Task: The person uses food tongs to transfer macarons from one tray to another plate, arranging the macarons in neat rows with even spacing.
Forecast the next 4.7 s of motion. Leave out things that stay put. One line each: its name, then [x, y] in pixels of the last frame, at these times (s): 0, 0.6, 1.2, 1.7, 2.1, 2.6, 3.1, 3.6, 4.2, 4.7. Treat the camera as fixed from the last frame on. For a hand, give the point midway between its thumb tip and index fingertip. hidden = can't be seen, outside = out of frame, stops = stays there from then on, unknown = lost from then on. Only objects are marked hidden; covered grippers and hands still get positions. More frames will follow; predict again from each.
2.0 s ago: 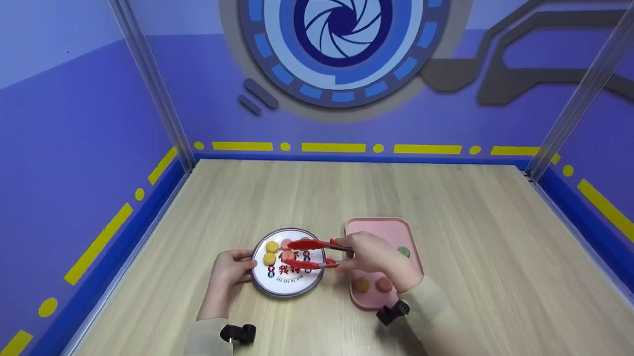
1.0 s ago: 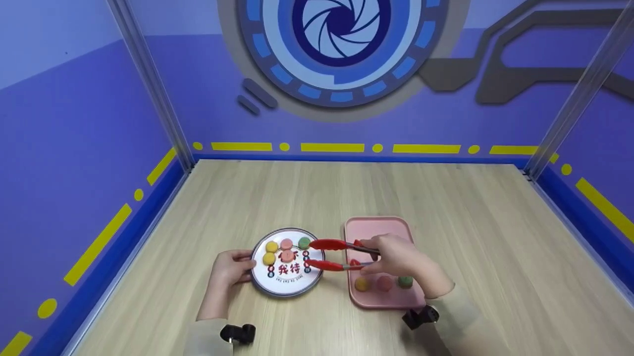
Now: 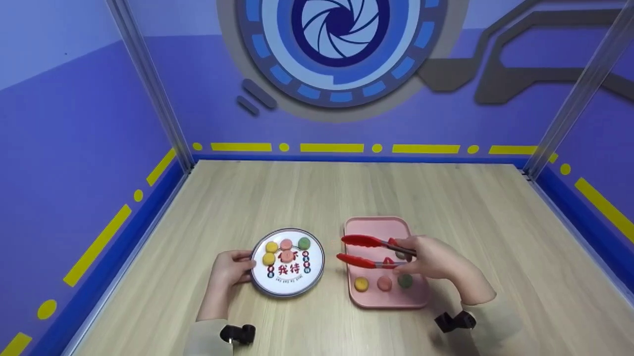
red-tipped food tongs: [374, 253] [394, 254] [408, 253] [422, 254] [433, 256] [436, 257] [435, 256] [435, 256] [435, 255] [429, 253]
right hand: [396, 260] [414, 261] [428, 263] [442, 266] [453, 266] [455, 269] [452, 267] [454, 268] [453, 268] [448, 264]

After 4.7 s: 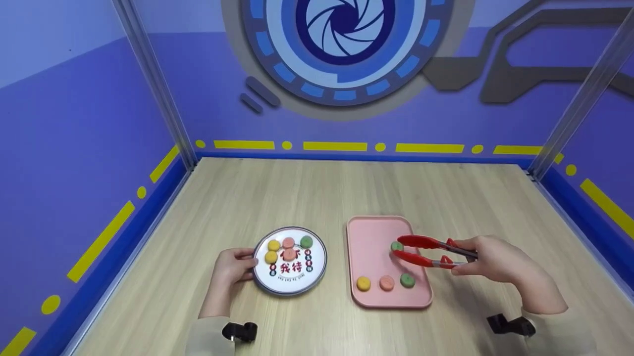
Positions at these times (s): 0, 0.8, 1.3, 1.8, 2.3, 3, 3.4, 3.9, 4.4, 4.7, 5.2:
red-tipped food tongs: [432, 253] [421, 251] [408, 250] [395, 249] [381, 249] [366, 250] [355, 251] [344, 251] [337, 252] stops
green macaron: [397, 247] [385, 246] [373, 245] [359, 245] [348, 247] [332, 249] [323, 251] [312, 252] [307, 253] stops
right hand: [451, 264] [439, 260] [427, 258] [415, 256] [403, 257] [389, 263] [379, 265] [366, 264] [360, 264] stops

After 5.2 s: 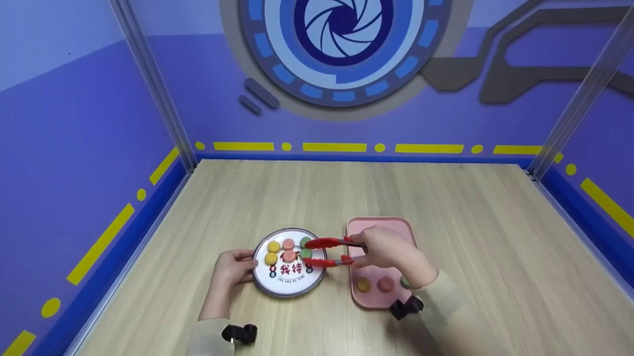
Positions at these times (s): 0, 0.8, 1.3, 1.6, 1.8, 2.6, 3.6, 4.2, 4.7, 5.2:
red-tipped food tongs: [336, 252] [337, 253] [342, 255] [347, 255] [351, 256] [375, 266] [398, 279] [400, 283] stops
right hand: [358, 263] [360, 264] [364, 264] [367, 264] [370, 263] [398, 271] [421, 285] [421, 289] stops

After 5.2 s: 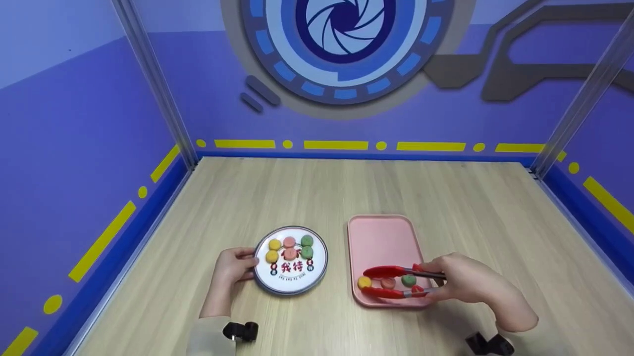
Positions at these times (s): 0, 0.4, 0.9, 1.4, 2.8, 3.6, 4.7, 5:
red-tipped food tongs: [401, 283] [401, 282] [402, 279] [401, 276] [375, 265] [353, 264] [321, 265] [312, 265]
yellow macaron: [365, 282] [365, 281] [364, 279] [363, 275] [338, 266] [318, 266] [286, 269] [278, 269]
right hand: [422, 290] [423, 289] [422, 285] [422, 283] [401, 272] [377, 268] [342, 269] [332, 268]

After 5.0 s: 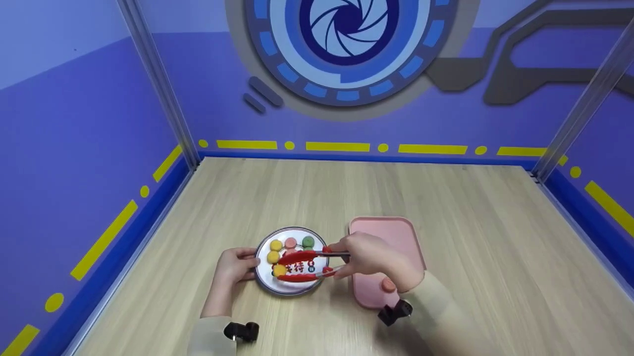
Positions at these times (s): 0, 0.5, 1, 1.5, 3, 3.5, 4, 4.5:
red-tipped food tongs: [313, 266] [305, 266] [304, 266] [304, 266] [313, 266] [323, 266] [335, 266] [350, 266]
right hand: [334, 269] [326, 268] [324, 267] [324, 268] [334, 268] [346, 269] [357, 272] [372, 270]

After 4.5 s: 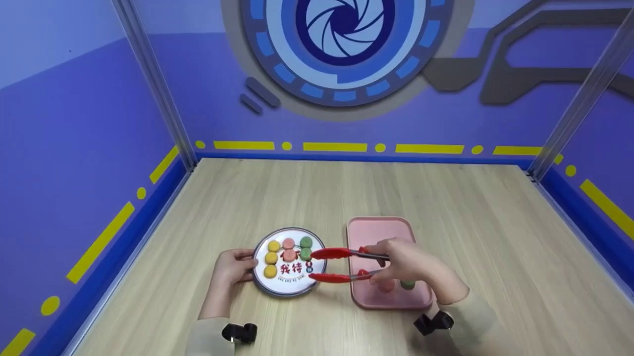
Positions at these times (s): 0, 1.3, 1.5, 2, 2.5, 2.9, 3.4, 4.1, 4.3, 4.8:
red-tipped food tongs: [348, 266] [388, 272] [394, 273] [408, 278] [421, 282] [425, 285] [424, 284] [422, 284] [421, 282] [413, 279]
pink macaron: [386, 285] [386, 285] [386, 285] [386, 285] [386, 285] [386, 285] [386, 283] [385, 282] [384, 281] [376, 278]
right hand: [369, 270] [409, 277] [416, 279] [428, 285] [441, 289] [444, 293] [443, 292] [443, 291] [441, 291] [433, 284]

